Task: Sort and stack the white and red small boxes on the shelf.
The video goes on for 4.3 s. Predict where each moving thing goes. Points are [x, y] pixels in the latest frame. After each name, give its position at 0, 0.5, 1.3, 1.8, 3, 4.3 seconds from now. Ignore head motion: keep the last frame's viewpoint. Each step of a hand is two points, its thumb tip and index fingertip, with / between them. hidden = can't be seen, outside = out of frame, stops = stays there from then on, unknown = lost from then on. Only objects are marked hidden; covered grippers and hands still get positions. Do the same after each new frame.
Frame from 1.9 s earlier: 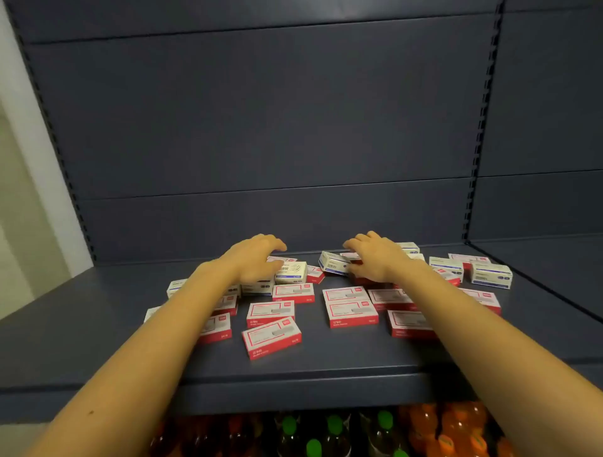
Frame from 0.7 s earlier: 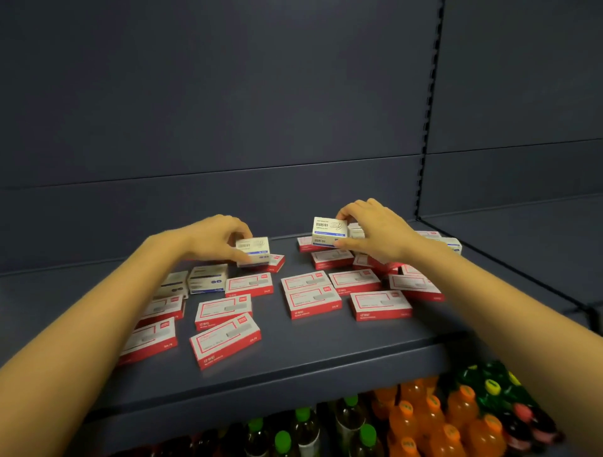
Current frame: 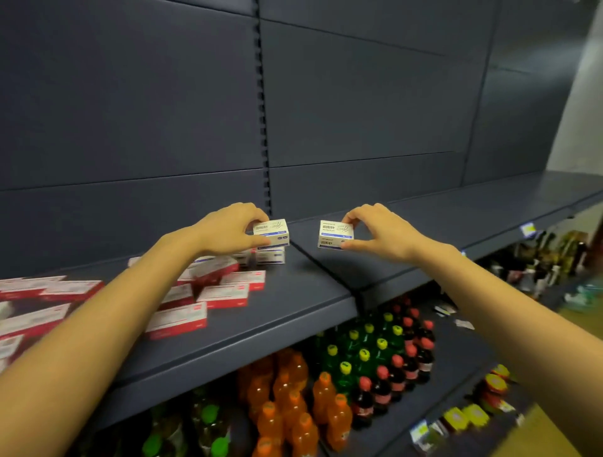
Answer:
white and blue small box: [271, 233] [404, 235] stops
white and blue small box: [335, 235] [457, 234] [434, 224] [425, 232] stops
white and blue small box: [269, 254] [269, 254] [269, 254] [269, 254] [266, 254] [393, 217]
red and white flat box: [213, 269] [213, 269] [213, 269] [213, 269] [213, 269] [336, 222]
left hand: [272, 237]/[271, 223] [408, 239]/[400, 225] [415, 234]/[404, 226] [392, 224]/[376, 218] [198, 270]/[183, 261] [354, 228]/[341, 215]
right hand: [338, 243]/[341, 224] [462, 242]/[459, 224] [441, 226]/[431, 215] [422, 215]/[406, 206] [269, 260]/[271, 245] [400, 223]/[393, 210]

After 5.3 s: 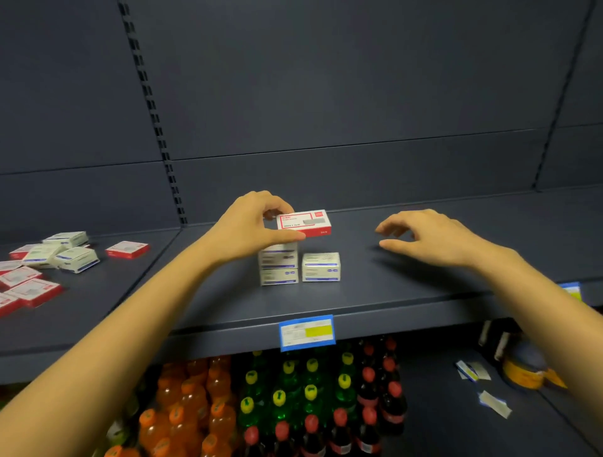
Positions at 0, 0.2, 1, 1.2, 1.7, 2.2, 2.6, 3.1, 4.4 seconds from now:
red and white flat box: [303, 223] [377, 223] [501, 248] [497, 250] stops
red and white flat box: [5, 303] [5, 303] [5, 303] [5, 303] [5, 303] [5, 303] [5, 303] [1, 305] [123, 281]
red and white flat box: [35, 291] [35, 291] [35, 291] [35, 291] [35, 291] [35, 291] [35, 291] [39, 289] [200, 305]
left hand: [304, 233]/[300, 212] [381, 232]/[370, 212] [507, 247]/[475, 233] [438, 227]/[417, 221] [188, 291]/[175, 285] outside outside outside [94, 304]/[110, 273]
right hand: [377, 240]/[374, 231] [443, 232]/[435, 224] [542, 225]/[522, 216] [492, 225]/[474, 215] [306, 268]/[291, 252] [42, 323]/[46, 303] [2, 314]/[18, 289] [19, 299]/[59, 284] [191, 324]/[219, 282]

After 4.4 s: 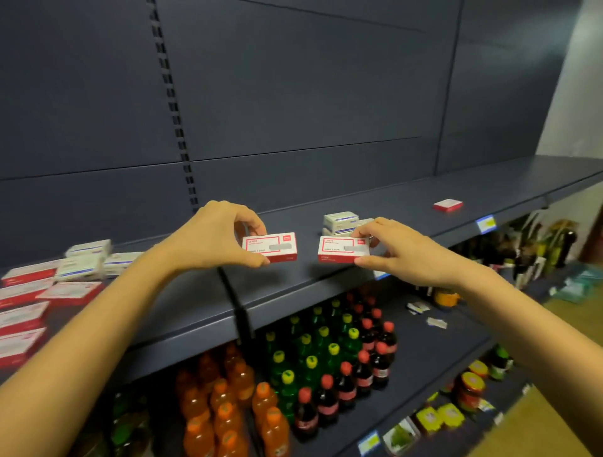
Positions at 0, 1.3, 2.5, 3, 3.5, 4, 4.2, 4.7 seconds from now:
red and white flat box: [269, 247] [454, 192] [450, 201] stops
red and white flat box: [343, 249] [500, 189] hidden hidden hidden hidden hidden hidden
red and white flat box: [17, 346] [17, 346] [17, 346] [17, 346] [17, 346] [17, 346] [17, 346] [0, 336]
left hand: [270, 262]/[269, 239] [459, 195]/[447, 188] [426, 193]/[411, 194] [386, 257]/[363, 259] [255, 354]/[216, 356] outside outside outside
right hand: [352, 257]/[348, 232] [506, 193]/[497, 184] [444, 185]/[427, 178] [399, 223]/[375, 213] [274, 284]/[243, 276] [59, 334]/[61, 316] [5, 354]/[53, 321] outside/[36, 317]

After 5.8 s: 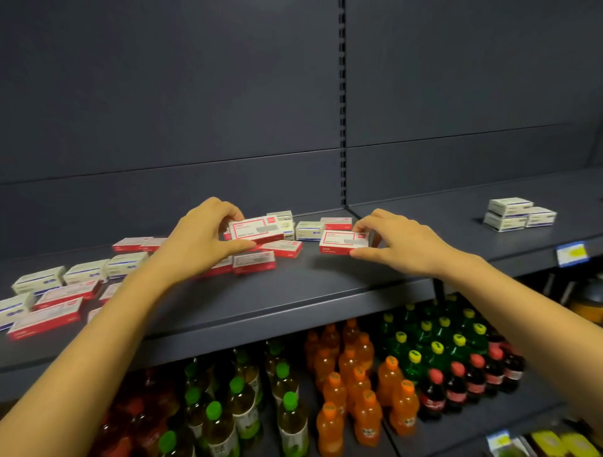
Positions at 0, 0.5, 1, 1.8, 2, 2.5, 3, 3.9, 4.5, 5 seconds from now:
red and white flat box: [255, 230] [452, 220] outside outside outside outside hidden hidden hidden hidden
red and white flat box: [344, 242] [542, 224] outside outside outside outside hidden hidden hidden hidden
left hand: [255, 240]/[246, 219] [459, 231]/[448, 208] outside outside outside outside outside [578, 307]/[543, 314] [356, 300]/[321, 299] [259, 274]/[238, 270]
right hand: [346, 247]/[350, 225] [550, 231]/[542, 208] outside outside outside outside outside [552, 254]/[518, 242] [365, 253]/[347, 242] [282, 253]/[292, 238]

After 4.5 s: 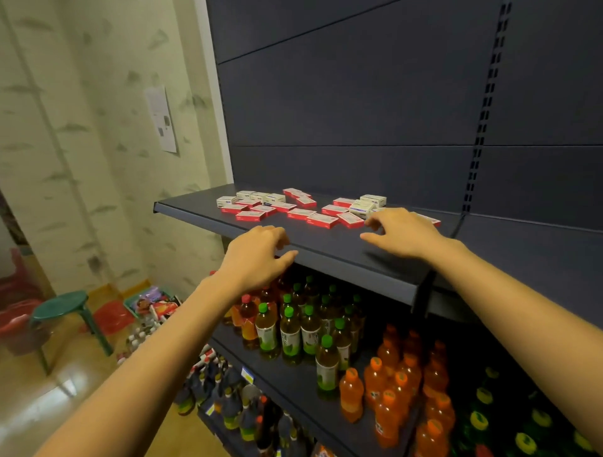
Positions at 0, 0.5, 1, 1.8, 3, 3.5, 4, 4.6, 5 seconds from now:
red and white flat box: [322, 220] [322, 220] [323, 221] [391, 219] outside outside hidden hidden hidden
red and white flat box: [351, 220] [348, 218] [362, 208] [418, 239] hidden hidden hidden hidden hidden
left hand: [300, 244]/[289, 236] [295, 219]/[291, 214] [317, 220]/[324, 208] [367, 218]/[381, 203] unknown
right hand: [359, 233]/[365, 224] [340, 221]/[363, 217] [357, 209]/[380, 205] [420, 248]/[457, 235] unknown

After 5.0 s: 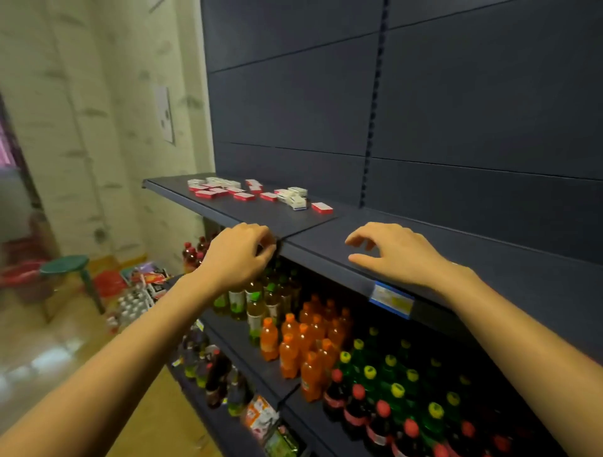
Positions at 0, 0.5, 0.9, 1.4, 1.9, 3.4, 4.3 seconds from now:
white and blue small box: [287, 196] [287, 196] [287, 196] [287, 196] [287, 197] [363, 251] [365, 250]
white and blue small box: [297, 203] [297, 203] [297, 203] [298, 201] [311, 195] [470, 260] [486, 264]
left hand: [276, 240]/[274, 239] [219, 209]/[221, 206] [234, 202]/[235, 200] [263, 192]/[267, 186] [282, 199]/[289, 189] [356, 250]/[366, 241] [292, 203]/[295, 202]
right hand: [344, 252]/[341, 238] [268, 213]/[271, 207] [280, 199]/[291, 194] [291, 203]/[305, 197] [299, 193]/[314, 188] [432, 254]/[448, 244] [332, 199]/[337, 191]

